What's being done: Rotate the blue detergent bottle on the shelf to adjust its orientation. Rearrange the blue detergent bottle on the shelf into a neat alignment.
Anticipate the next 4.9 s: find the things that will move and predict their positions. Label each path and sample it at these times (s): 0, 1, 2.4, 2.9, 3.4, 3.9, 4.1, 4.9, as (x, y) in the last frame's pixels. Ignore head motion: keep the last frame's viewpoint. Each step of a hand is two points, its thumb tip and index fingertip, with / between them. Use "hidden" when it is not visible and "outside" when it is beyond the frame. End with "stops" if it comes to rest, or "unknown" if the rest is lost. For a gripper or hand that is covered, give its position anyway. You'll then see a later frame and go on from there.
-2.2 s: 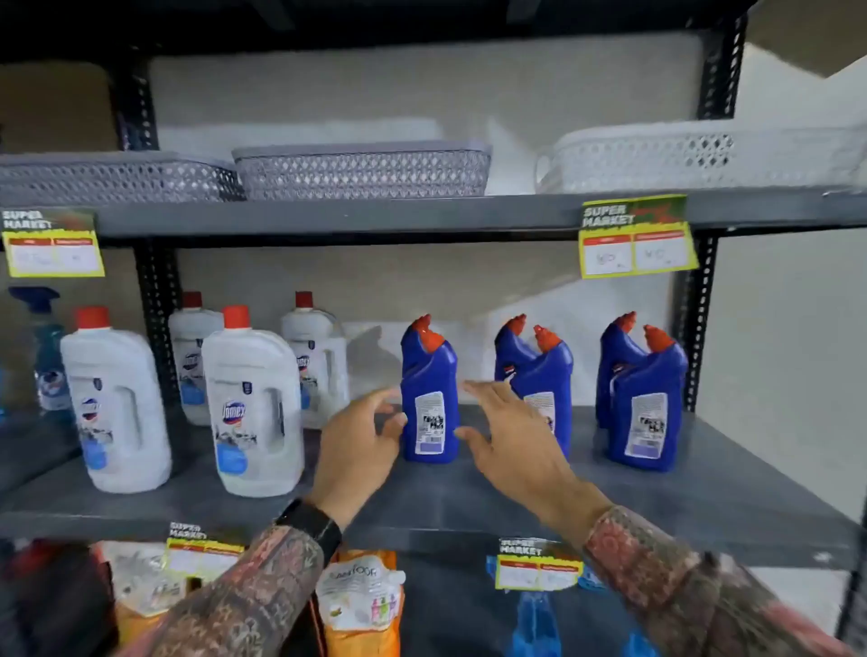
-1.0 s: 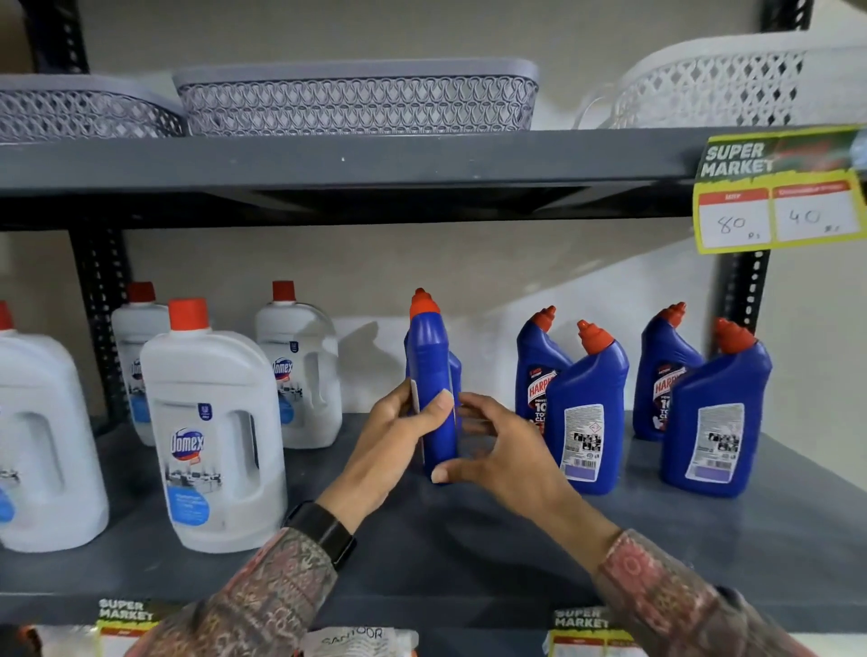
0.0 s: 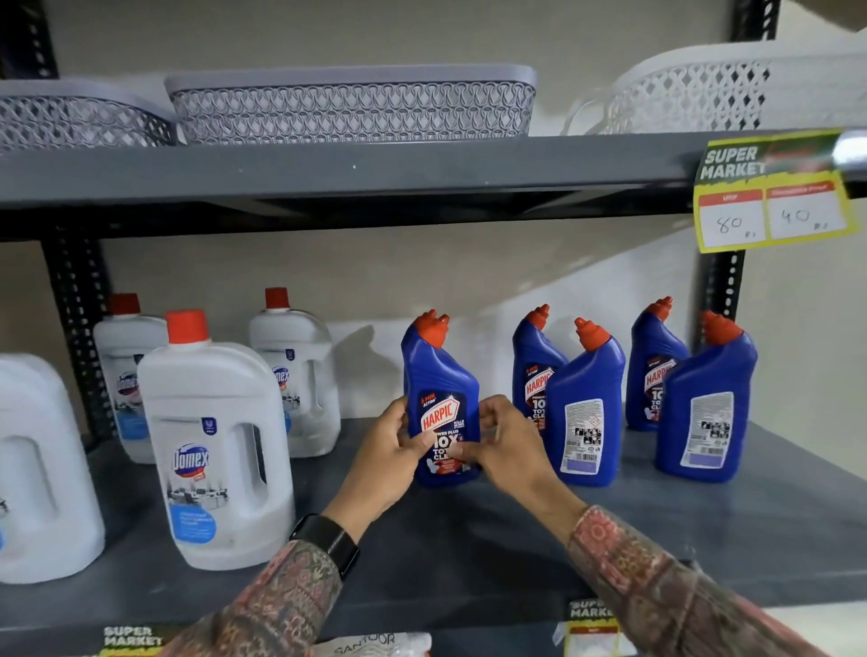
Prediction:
blue Harpic bottle with red cap: (585, 409) (588, 409) (551, 389) (549, 407) (561, 412) stops
blue Harpic bottle with red cap: (706, 405) (706, 405) (706, 405) (706, 405) (706, 405) (702, 402) (701, 405) (722, 388)
left hand: (432, 433)/(430, 401) (572, 426)/(547, 388) (572, 403)/(564, 389) (546, 415)/(539, 382) (588, 411)/(561, 386) (701, 418)/(676, 391) (693, 417)/(682, 396) (757, 391)/(732, 373)
right hand: (448, 452)/(472, 418) (605, 455)/(628, 412) (567, 463)/(579, 394) (561, 449)/(572, 409) (654, 446)/(649, 406) (719, 461)/(724, 418) (718, 451)/(724, 422) (742, 481)/(709, 396)

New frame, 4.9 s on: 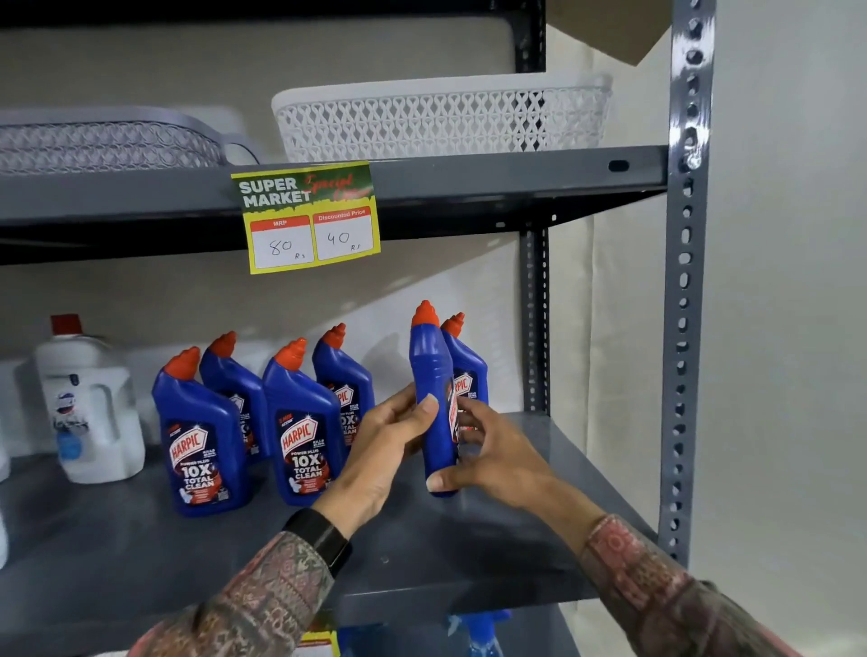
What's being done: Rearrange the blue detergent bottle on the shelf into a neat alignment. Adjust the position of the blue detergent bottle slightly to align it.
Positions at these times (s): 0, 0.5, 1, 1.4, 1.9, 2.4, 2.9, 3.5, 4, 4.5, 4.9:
blue Harpic bottle with red cap: (303, 429) (303, 429) (303, 429) (303, 429) (303, 429) (303, 429) (303, 429) (303, 429) (303, 429) (285, 455) (285, 459)
blue Harpic bottle with red cap: (433, 400) (434, 401) (428, 440) (435, 418) (442, 441) (466, 439) (472, 438) stops
left hand: (435, 401)/(445, 385) (417, 418)/(427, 403) (415, 468)/(417, 445) (422, 465)/(421, 442) (418, 504)/(415, 469) (445, 511)/(442, 480) (449, 510)/(436, 474) (426, 503)/(422, 469) (277, 472)/(259, 440) (259, 505)/(256, 479) (250, 532)/(255, 492)
right hand: (425, 490)/(442, 408) (440, 454)/(456, 402) (430, 499)/(447, 451) (439, 485)/(450, 440) (456, 520)/(467, 465) (487, 517)/(496, 470) (491, 511)/(503, 466) (503, 514)/(514, 460) (314, 483)/(351, 434) (295, 510)/(317, 482) (297, 535)/(319, 492)

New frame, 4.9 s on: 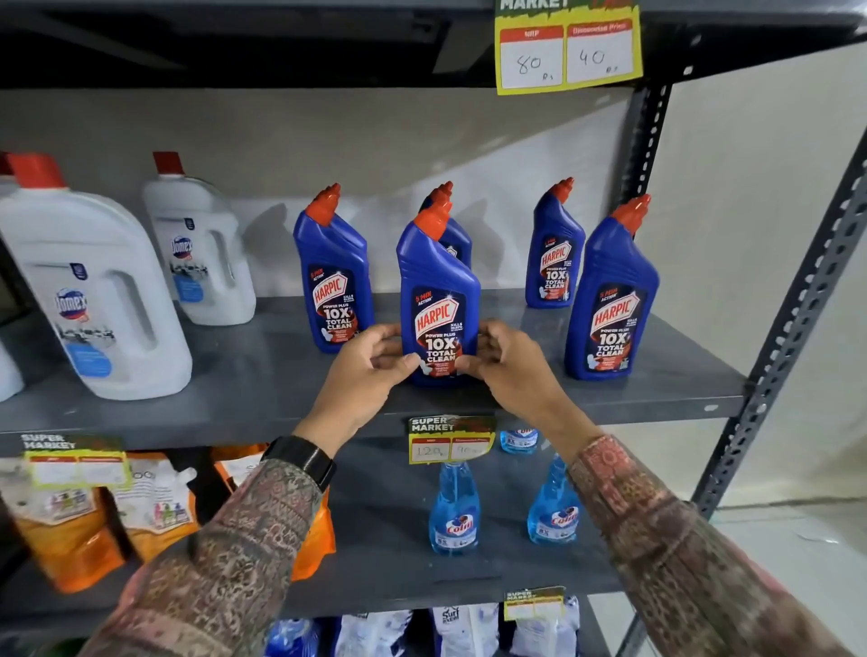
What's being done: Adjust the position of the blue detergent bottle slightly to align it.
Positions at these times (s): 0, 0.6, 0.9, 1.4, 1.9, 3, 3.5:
blue Harpic bottle with red cap: (335, 280) (335, 280) (335, 280) (335, 280) (334, 283) (307, 306) (320, 308)
blue Harpic bottle with red cap: (439, 302) (466, 298) stops
left hand: (417, 359)/(408, 330) (446, 361)/(434, 323) (445, 364)/(432, 326) (336, 345)/(341, 327) (313, 312)/(309, 288) (284, 357)/(275, 313) (295, 365)/(285, 313)
right hand: (455, 363)/(464, 332) (485, 359)/(496, 327) (487, 362)/(497, 330) (440, 365)/(443, 354) (339, 317)/(358, 289) (321, 362)/(343, 314) (326, 368)/(354, 327)

